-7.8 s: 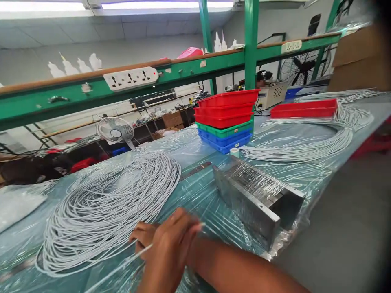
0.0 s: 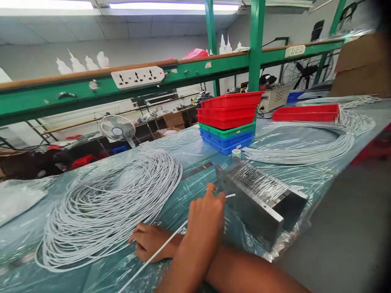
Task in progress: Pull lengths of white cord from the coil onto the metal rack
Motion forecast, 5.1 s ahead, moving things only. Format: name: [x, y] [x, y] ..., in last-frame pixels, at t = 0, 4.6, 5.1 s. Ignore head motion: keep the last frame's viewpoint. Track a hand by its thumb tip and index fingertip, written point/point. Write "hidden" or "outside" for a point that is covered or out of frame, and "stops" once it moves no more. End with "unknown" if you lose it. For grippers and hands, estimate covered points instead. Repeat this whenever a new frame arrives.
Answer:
white cord length: [160, 249] outside hidden
right hand: [138, 248]/[130, 247] [173, 169]/[174, 173] [150, 177]/[147, 172]

